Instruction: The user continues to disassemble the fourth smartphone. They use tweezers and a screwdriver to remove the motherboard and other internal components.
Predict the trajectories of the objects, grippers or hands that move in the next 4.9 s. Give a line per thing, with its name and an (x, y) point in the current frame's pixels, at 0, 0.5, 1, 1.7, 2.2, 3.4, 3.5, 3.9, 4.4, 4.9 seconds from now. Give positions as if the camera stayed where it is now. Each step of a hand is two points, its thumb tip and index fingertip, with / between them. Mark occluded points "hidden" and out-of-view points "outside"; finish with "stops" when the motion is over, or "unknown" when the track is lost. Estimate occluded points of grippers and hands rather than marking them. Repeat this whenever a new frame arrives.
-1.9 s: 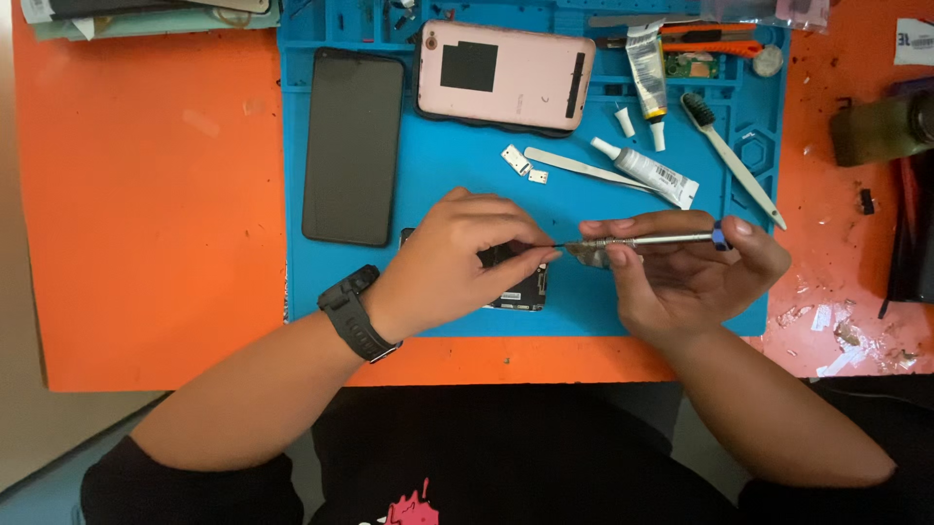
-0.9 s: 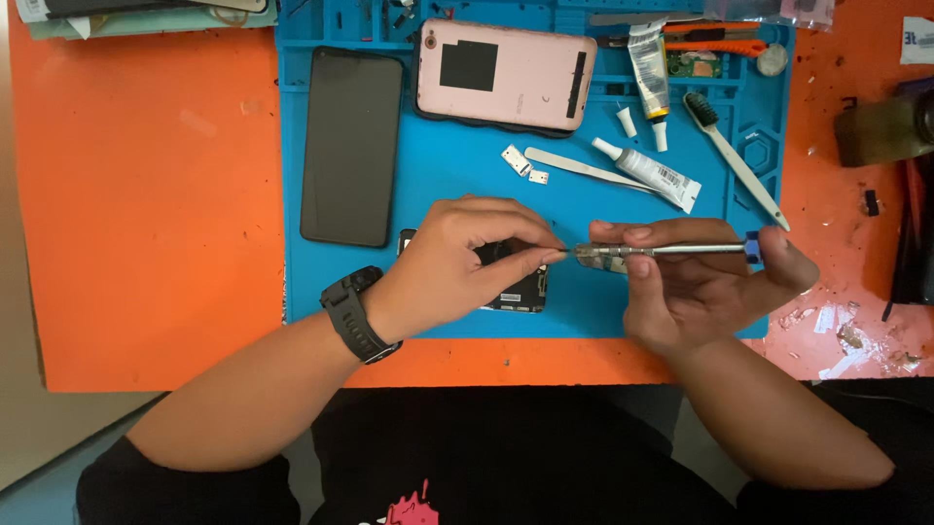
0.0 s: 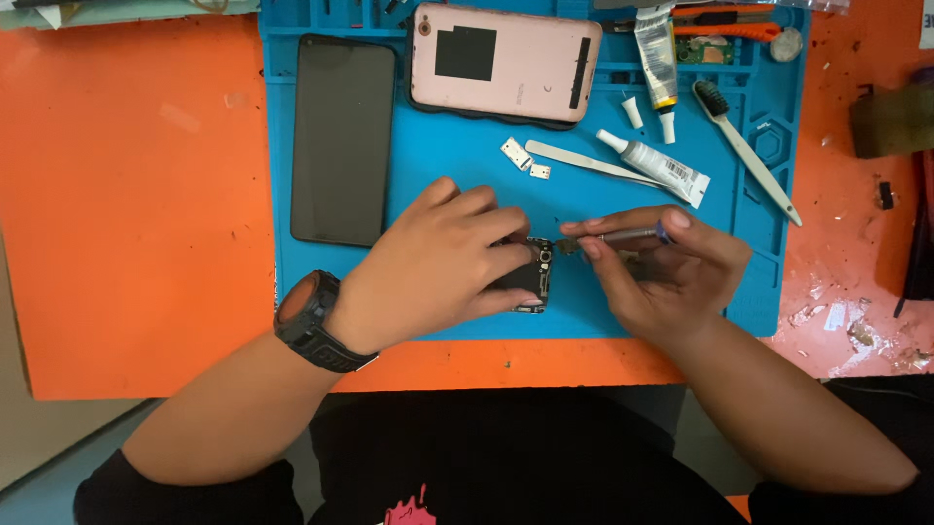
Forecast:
silver precision screwdriver with blue cap: (616, 236) (606, 237) (596, 243) (590, 249) (604, 228) (683, 250) (678, 258) (684, 265) (667, 282) (642, 274)
left hand: (533, 304)/(524, 255) (531, 308)/(526, 258) (532, 309)/(521, 258) (532, 312)/(525, 257) (534, 291)/(519, 257) (554, 274)/(541, 267) (555, 279)/(543, 269) (548, 267)/(555, 262) (552, 273)/(554, 261) (537, 332)/(540, 224)
right hand: (588, 244)/(672, 220) (585, 251)/(657, 224) (576, 259)/(640, 229) (571, 260)/(614, 241) (580, 241)/(649, 202) (646, 253)/(781, 236) (641, 257)/(781, 244) (644, 264)/(785, 263) (628, 282)/(758, 292) (674, 308)/(672, 269)

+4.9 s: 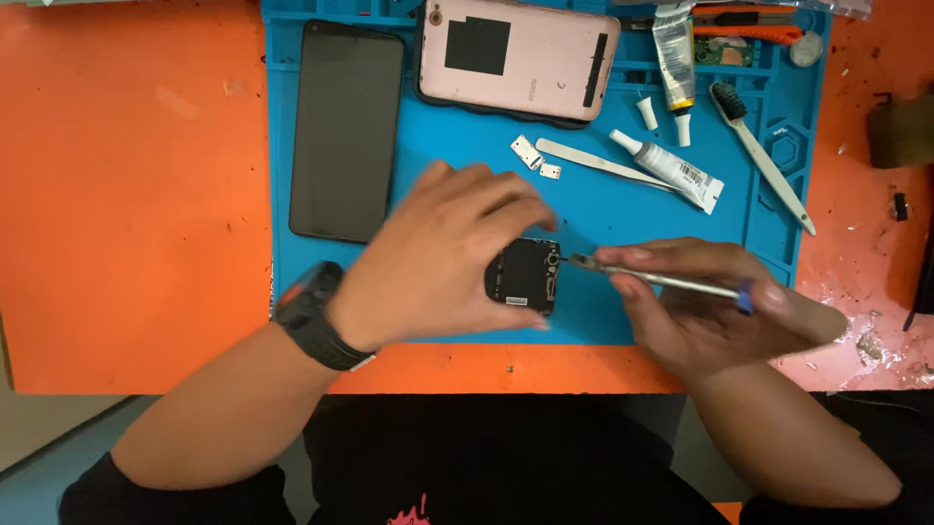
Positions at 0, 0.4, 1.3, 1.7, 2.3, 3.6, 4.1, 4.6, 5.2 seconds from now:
silver precision screwdriver with blue cap: (660, 280) (581, 263) (552, 263) (552, 258) (557, 263) (625, 237) (676, 241) (685, 251) (631, 279)
opened black smartphone with exposed internals: (517, 277) (505, 278) (498, 279) (498, 278) (499, 278) (507, 291) (507, 291) (507, 291) (516, 288)
left hand: (545, 337)/(551, 225) (499, 332)/(496, 242) (503, 322)/(483, 246) (500, 320)/(485, 244) (500, 325)/(483, 246) (552, 262)/(545, 245) (547, 241)/(558, 234) (556, 259)/(555, 255) (530, 329)/(525, 279)
right hand: (692, 316)/(693, 276) (549, 272)/(630, 249) (554, 278)/(583, 258) (545, 275)/(582, 256) (541, 278)/(570, 256) (575, 244)/(706, 221) (626, 238)/(784, 226) (631, 247)/(784, 245) (591, 293)/(708, 262)

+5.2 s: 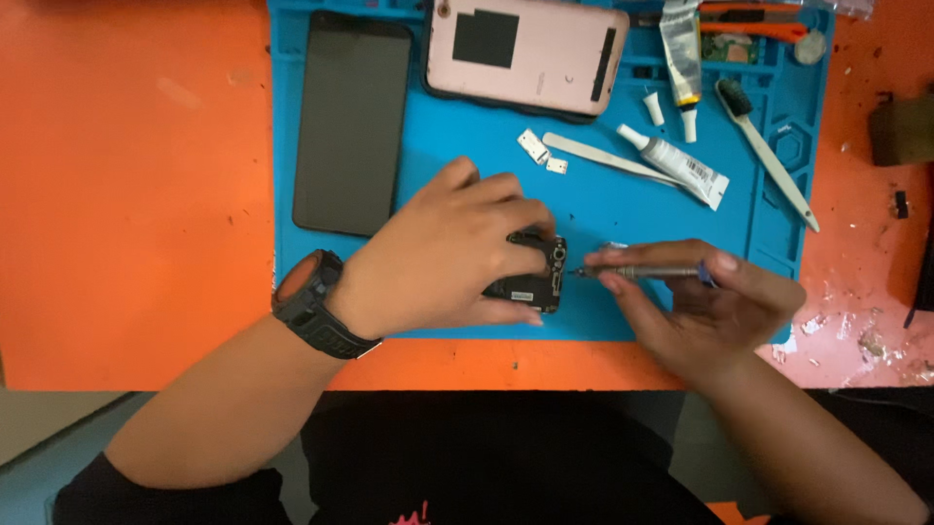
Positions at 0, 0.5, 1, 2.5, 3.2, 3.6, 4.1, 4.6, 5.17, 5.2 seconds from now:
silver precision screwdriver with blue cap: (642, 271) (630, 265) (608, 288) (604, 270) (598, 274) (618, 249) (633, 241) (617, 260) (684, 261) (684, 261)
left hand: (536, 323)/(532, 273) (541, 322)/(529, 275) (543, 326)/(528, 276) (538, 325)/(527, 278) (537, 320)/(521, 277) (540, 320)/(521, 270) (538, 318)/(515, 272) (537, 317)/(517, 273) (578, 281)/(569, 271) (576, 277)/(571, 272)
right hand: (599, 287)/(723, 251) (591, 276)/(692, 252) (577, 292)/(641, 289) (605, 281)/(640, 262) (588, 282)/(637, 272) (601, 259)/(677, 227) (609, 253)/(683, 210) (598, 272)/(671, 237) (669, 256)/(773, 249) (669, 256)/(774, 250)

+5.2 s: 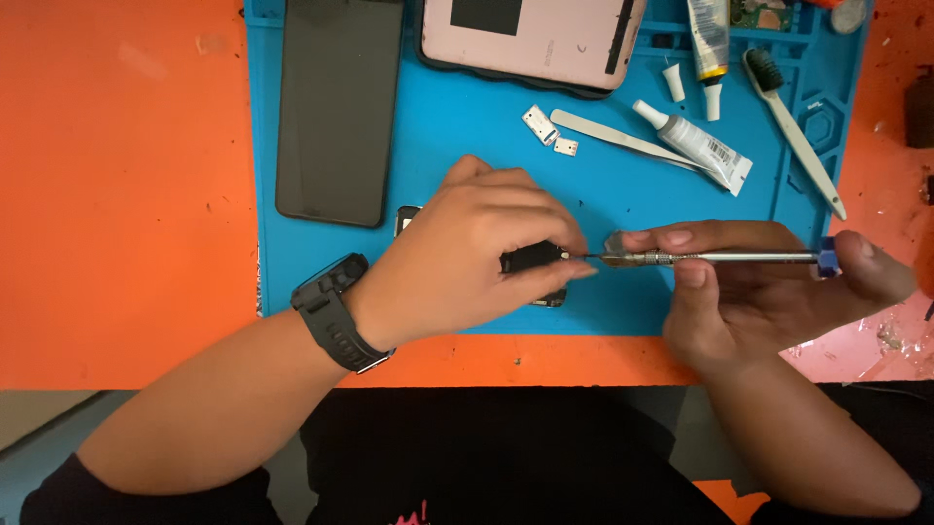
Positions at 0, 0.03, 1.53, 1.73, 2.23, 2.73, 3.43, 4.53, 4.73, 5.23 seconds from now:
silver precision screwdriver with blue cap: (711, 258) (711, 258) (702, 272) (703, 275) (688, 275) (687, 277) (634, 277) (616, 288) (615, 293) (598, 296)
left hand: (589, 277)/(579, 266) (587, 273)/(581, 266) (575, 260)/(575, 265) (575, 259)/(575, 267) (567, 257)/(566, 267) (574, 294)/(582, 238) (547, 310)/(541, 248) (544, 304)/(534, 245) stops
right hand: (691, 250)/(822, 250) (691, 251)/(823, 251) (680, 269)/(807, 280) (679, 272)/(815, 282) (667, 276)/(785, 278) (646, 267)/(793, 284) (600, 289)/(695, 275) (592, 298)/(654, 292) (581, 300)/(652, 301) (560, 302)/(615, 305)

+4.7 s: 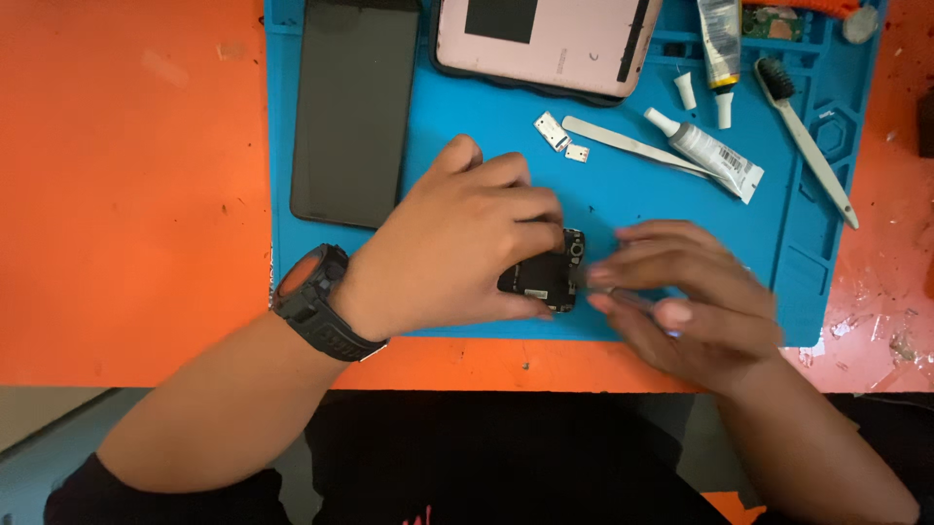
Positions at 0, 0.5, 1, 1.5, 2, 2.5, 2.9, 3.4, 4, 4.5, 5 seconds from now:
silver precision screwdriver with blue cap: (628, 298) (609, 300) (688, 224) (730, 229) (744, 276) (714, 293) (634, 285) (600, 265) (565, 288) stops
opened black smartphone with exposed internals: (533, 274) (532, 274) (541, 260) (541, 260) (541, 260) (541, 260) (524, 268) (514, 270) stops
left hand: (555, 307)/(542, 251) (562, 308)/(547, 252) (606, 285)/(596, 263) (607, 265)/(615, 254) (601, 274)/(598, 267) (590, 263)/(592, 260) (516, 323)/(530, 222) (510, 324)/(523, 227) (519, 323)/(515, 234) (508, 333)/(517, 231) (518, 329)/(518, 235)
right hand: (592, 305)/(666, 305) (571, 307)/(628, 310) (628, 239)/(756, 180) (675, 220)/(838, 189) (674, 272)/(879, 275) (645, 267)/(833, 289) (585, 295)/(710, 269) (566, 279)/(660, 252) (571, 319)/(607, 294) (557, 300)/(600, 298) (549, 304)/(586, 304)

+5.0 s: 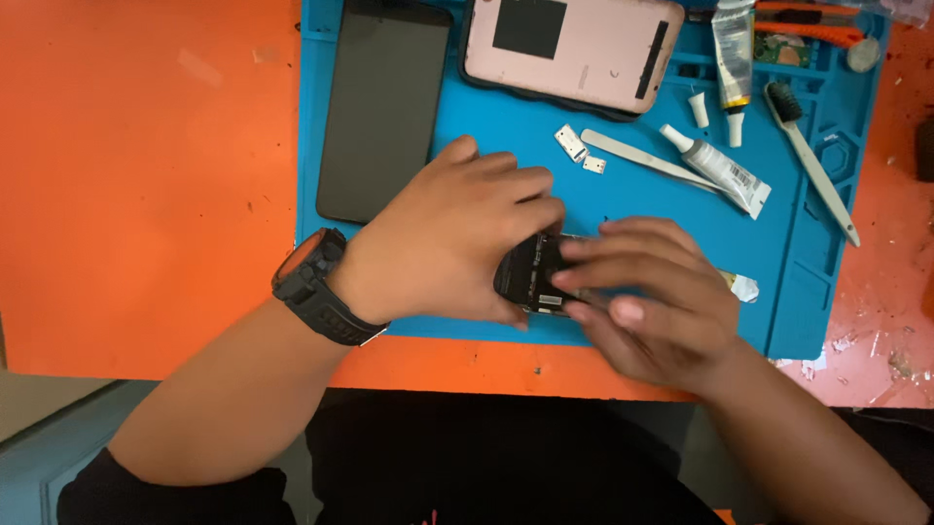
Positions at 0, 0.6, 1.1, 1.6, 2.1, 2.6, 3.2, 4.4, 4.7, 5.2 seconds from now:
silver precision screwdriver with blue cap: (591, 298) (709, 223) (725, 235) (749, 238) (759, 245) (779, 268) (780, 282) (663, 296) (650, 303) (650, 297)
opened black smartphone with exposed internals: (531, 270) (555, 264) stops
left hand: (533, 334)/(537, 242) (609, 282)/(599, 250) (628, 277)/(635, 259) (627, 273)/(629, 260) (622, 276)/(620, 262) (627, 291)/(626, 278) (626, 284)/(625, 269) (563, 287)/(573, 252) (556, 295)/(576, 254) (545, 288)/(584, 254)
right hand: (569, 308)/(614, 304) (664, 224)/(801, 184) (670, 228)/(816, 203) (697, 230)/(856, 208) (716, 228)/(879, 218) (736, 263)/(912, 257) (726, 271)/(911, 283) (629, 294)/(731, 296) (641, 323)/(689, 312) (619, 305)/(699, 299)

